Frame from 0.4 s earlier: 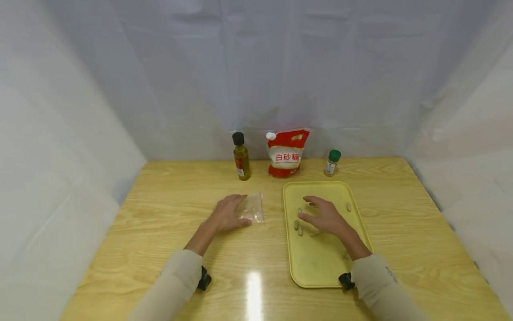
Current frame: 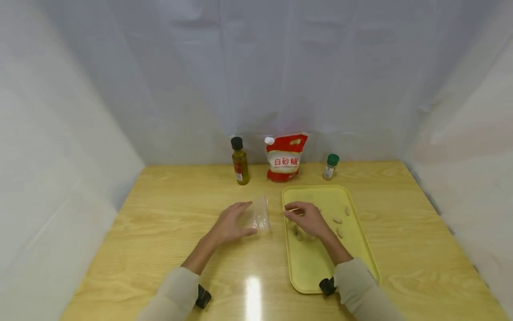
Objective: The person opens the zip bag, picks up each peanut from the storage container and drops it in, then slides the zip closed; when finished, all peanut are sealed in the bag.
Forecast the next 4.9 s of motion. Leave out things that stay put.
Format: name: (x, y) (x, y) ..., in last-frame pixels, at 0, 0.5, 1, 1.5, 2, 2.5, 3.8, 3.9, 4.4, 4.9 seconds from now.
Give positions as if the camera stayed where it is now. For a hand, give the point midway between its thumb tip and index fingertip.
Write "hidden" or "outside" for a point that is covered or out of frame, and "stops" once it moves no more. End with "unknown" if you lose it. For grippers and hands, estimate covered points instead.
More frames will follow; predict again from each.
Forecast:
clear plastic zip bag: (253, 217) (259, 220) (261, 219) (265, 221) (267, 223) (268, 223) (266, 222) (266, 222) (265, 224) (261, 224)
left hand: (248, 214) (252, 218) (256, 210) (263, 215) (262, 216) (259, 212) (263, 226) (263, 226) (263, 216) (259, 218)
right hand: (278, 209) (265, 214) (265, 216) (265, 217) (265, 218) (269, 215) (271, 220) (270, 220) (268, 222) (294, 211)

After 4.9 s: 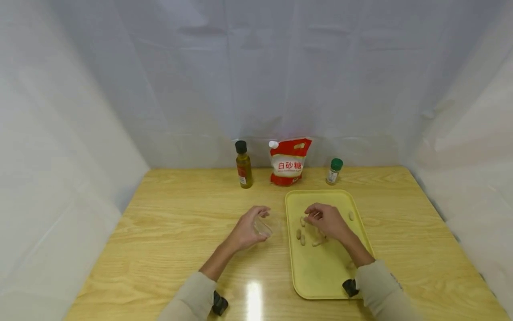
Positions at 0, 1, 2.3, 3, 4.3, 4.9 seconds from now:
peanut in shell: (320, 214) (319, 214) (270, 221) hidden hidden hidden
right hand: (297, 215) (313, 211) (266, 219) (286, 210) (295, 217) (292, 214)

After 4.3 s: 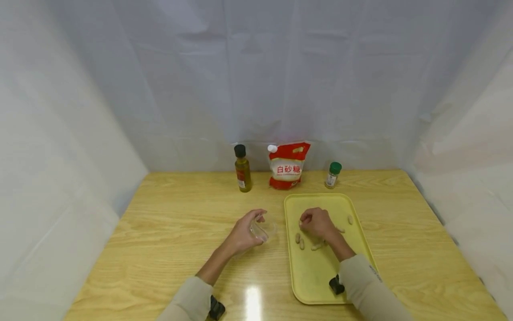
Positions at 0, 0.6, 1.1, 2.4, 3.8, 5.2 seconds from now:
peanut in shell: (301, 224) (299, 219) (283, 219) hidden hidden hidden
peanut in shell: (297, 238) (297, 238) (297, 238) (297, 238) (291, 222) hidden
right hand: (294, 221) (291, 217) (276, 216) (288, 227) (284, 216) (282, 220)

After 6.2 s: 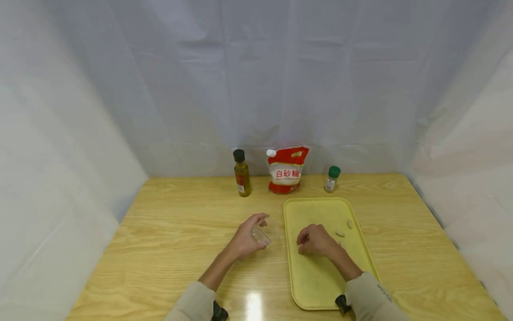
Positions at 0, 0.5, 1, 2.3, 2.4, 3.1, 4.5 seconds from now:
peanut in shell: (301, 250) (301, 248) (295, 237) hidden hidden hidden hidden
peanut in shell: (315, 252) (315, 252) (315, 252) (315, 252) (315, 252) (315, 252) (303, 234)
right hand: (292, 245) (292, 244) (289, 231) (281, 222) (285, 224) (306, 240) (294, 231)

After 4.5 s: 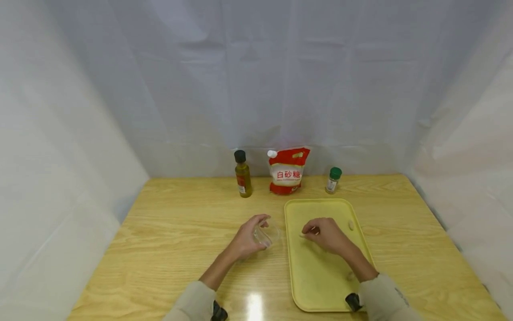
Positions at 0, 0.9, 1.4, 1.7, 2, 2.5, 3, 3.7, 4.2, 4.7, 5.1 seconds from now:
peanut in shell: (304, 235) (272, 229) hidden hidden hidden hidden hidden hidden hidden hidden hidden
peanut in shell: hidden hidden hidden (321, 242) (321, 242) (321, 242) (316, 235) (293, 225) (276, 230) hidden hidden
right hand: (295, 232) (268, 225) (286, 223) (298, 222) (308, 226) (310, 238) (307, 229) (284, 219) (270, 224) (284, 226) (303, 232)

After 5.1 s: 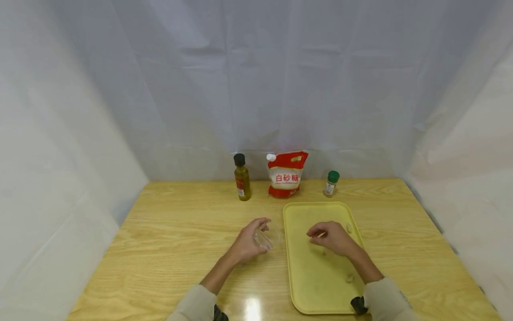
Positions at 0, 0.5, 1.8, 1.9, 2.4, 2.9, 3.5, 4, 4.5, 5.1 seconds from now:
peanut in shell: (325, 251) (325, 251) (300, 232) (295, 232) (277, 231) hidden hidden hidden hidden hidden
peanut in shell: (350, 278) (350, 278) (350, 278) (350, 278) (350, 278) (350, 278) (350, 278) (350, 278) (349, 278) (330, 265)
right hand: (301, 234) (314, 244) (292, 230) (288, 229) (271, 228) (284, 229) (311, 243) (331, 267) (340, 275) (320, 260)

